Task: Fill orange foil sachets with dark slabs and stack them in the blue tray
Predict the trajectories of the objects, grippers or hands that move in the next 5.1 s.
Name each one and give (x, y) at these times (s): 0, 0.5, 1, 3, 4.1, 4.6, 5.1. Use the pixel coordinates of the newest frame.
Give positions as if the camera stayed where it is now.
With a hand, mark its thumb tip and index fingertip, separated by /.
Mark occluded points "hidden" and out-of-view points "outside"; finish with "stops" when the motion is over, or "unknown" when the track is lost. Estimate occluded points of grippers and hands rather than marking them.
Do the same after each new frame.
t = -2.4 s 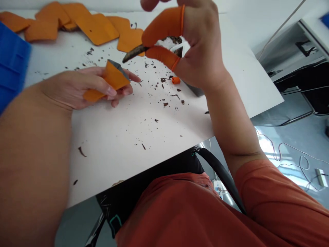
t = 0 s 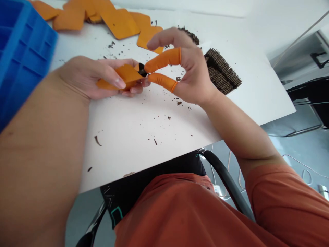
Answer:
orange foil sachet: (124, 77) (126, 79) (130, 76) hidden hidden outside outside
orange foil sachet: (121, 23) (121, 23) (121, 23) (121, 23) (121, 23) (121, 23) (114, 24)
left hand: (132, 88)/(140, 77) (132, 92)/(143, 81) (139, 85)/(149, 76) unknown
right hand: (148, 72)/(146, 70) (145, 92)/(140, 84) (147, 81)/(145, 77) (144, 98)/(127, 66) (152, 74)/(133, 49) (156, 63)/(140, 45) (161, 53)/(139, 46)

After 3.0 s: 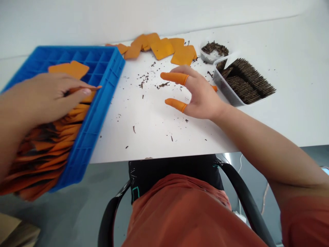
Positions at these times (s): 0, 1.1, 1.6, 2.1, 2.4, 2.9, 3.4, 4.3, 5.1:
orange foil sachet: (162, 48) (162, 48) (162, 48) (158, 48) (157, 47) (154, 43) (159, 31) (187, 44) (184, 41)
right hand: (168, 102)/(160, 79) (176, 84)/(166, 67) (181, 75)/(171, 63) (186, 67)/(170, 63) (182, 75)/(172, 66) (178, 83)/(171, 73) (183, 75)/(180, 63) (189, 37)/(186, 50) (186, 55)/(184, 61)

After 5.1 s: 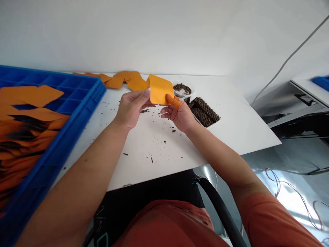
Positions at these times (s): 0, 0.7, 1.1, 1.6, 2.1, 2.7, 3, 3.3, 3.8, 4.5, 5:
orange foil sachet: (161, 91) (160, 93) (159, 96) (154, 101) (153, 101) (165, 100) (162, 114) stops
orange foil sachet: hidden hidden hidden hidden hidden (143, 99) (144, 103) (154, 107) (156, 107) (156, 103) (155, 103)
left hand: (150, 90)/(153, 100) (151, 96)/(149, 94) (150, 100)/(147, 101) (155, 109)/(153, 106) (152, 108)/(148, 110) (146, 97)/(135, 106) (146, 104)/(135, 105) (152, 111)/(148, 109) (154, 108)/(152, 101) (159, 107)/(159, 91) (158, 108)/(151, 93)
right hand: (163, 94)/(162, 98) (161, 95)/(162, 99) (160, 98)/(162, 103) (155, 103)/(158, 108) (153, 105)/(154, 112) (165, 102)/(174, 92) (156, 108)/(168, 90) (148, 111)/(157, 117) (160, 107)/(162, 113) (163, 107)/(163, 111) (161, 107)/(164, 110)

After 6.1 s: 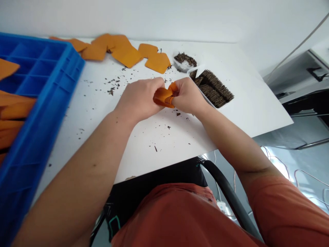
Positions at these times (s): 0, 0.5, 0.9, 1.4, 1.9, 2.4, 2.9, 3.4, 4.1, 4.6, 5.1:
orange foil sachet: (164, 97) (159, 92) (157, 90) (157, 88) (156, 89) (155, 87) (157, 87) (158, 88) (158, 90) (160, 92) (160, 93)
dark slab: hidden hidden hidden hidden (198, 79) (199, 78) (197, 82) (203, 61) (174, 82) (177, 84) (173, 87)
left hand: (162, 101)/(158, 98) (163, 99)/(158, 96) (164, 97)/(153, 93) (165, 95)/(155, 92) (163, 95)/(155, 90) (165, 92)/(156, 89) (167, 93)/(157, 89) (166, 94)/(157, 88) (167, 100)/(159, 91) (169, 102)/(163, 94) (168, 103)/(162, 97)
right hand: (169, 102)/(170, 100) (164, 98)/(163, 86) (176, 87)/(176, 68) (204, 84)/(203, 74) (204, 80)/(199, 74) (207, 86)/(196, 77) (205, 85)/(197, 82) (215, 58)/(208, 58) (178, 80)/(175, 75) (184, 79)/(181, 82) (179, 86)/(177, 89)

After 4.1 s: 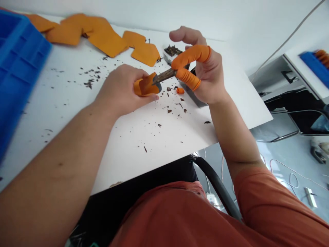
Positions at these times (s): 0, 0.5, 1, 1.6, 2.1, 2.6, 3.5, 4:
orange foil sachet: (147, 85) (149, 87) (149, 88) (148, 88) (152, 92) (149, 90) (154, 94) (154, 94)
dark slab: (164, 76) (168, 78) (164, 81) (163, 86) (162, 91) (161, 83) (159, 89) (160, 92)
left hand: (157, 96)/(148, 86) (159, 98)/(152, 89) (158, 99)/(152, 93) (160, 98)/(154, 93) (160, 105)/(156, 90) (164, 102)/(158, 94) (164, 106)/(157, 99) (163, 106)/(160, 97)
right hand: (169, 74)/(165, 67) (176, 72)/(172, 76) (170, 79)/(168, 84) (166, 86)/(164, 87) (167, 88)/(164, 90) (170, 88)/(165, 82) (160, 89)/(163, 86) (166, 92)/(162, 95)

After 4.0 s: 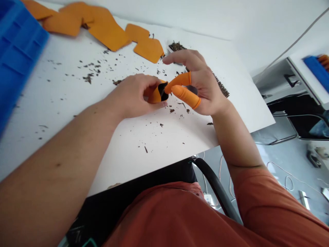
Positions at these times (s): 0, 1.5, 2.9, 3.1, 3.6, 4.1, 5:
orange foil sachet: (157, 92) (155, 86) (161, 81) (158, 79) (155, 74) (155, 85) (153, 79)
dark slab: (163, 91) (163, 87) (170, 78) (166, 75) (160, 69) hidden hidden
left hand: (165, 105)/(163, 96) (161, 95)/(164, 83) (157, 82)/(171, 53) (161, 82)/(169, 53) (161, 79)/(169, 52) (163, 85)/(164, 86) (166, 81)/(158, 84)
right hand: (171, 91)/(165, 93) (262, 70)/(158, 70) (263, 40)/(198, 50) (251, 29)/(185, 28) (177, 79)/(170, 58) (169, 81)/(162, 74) (170, 82)/(165, 78)

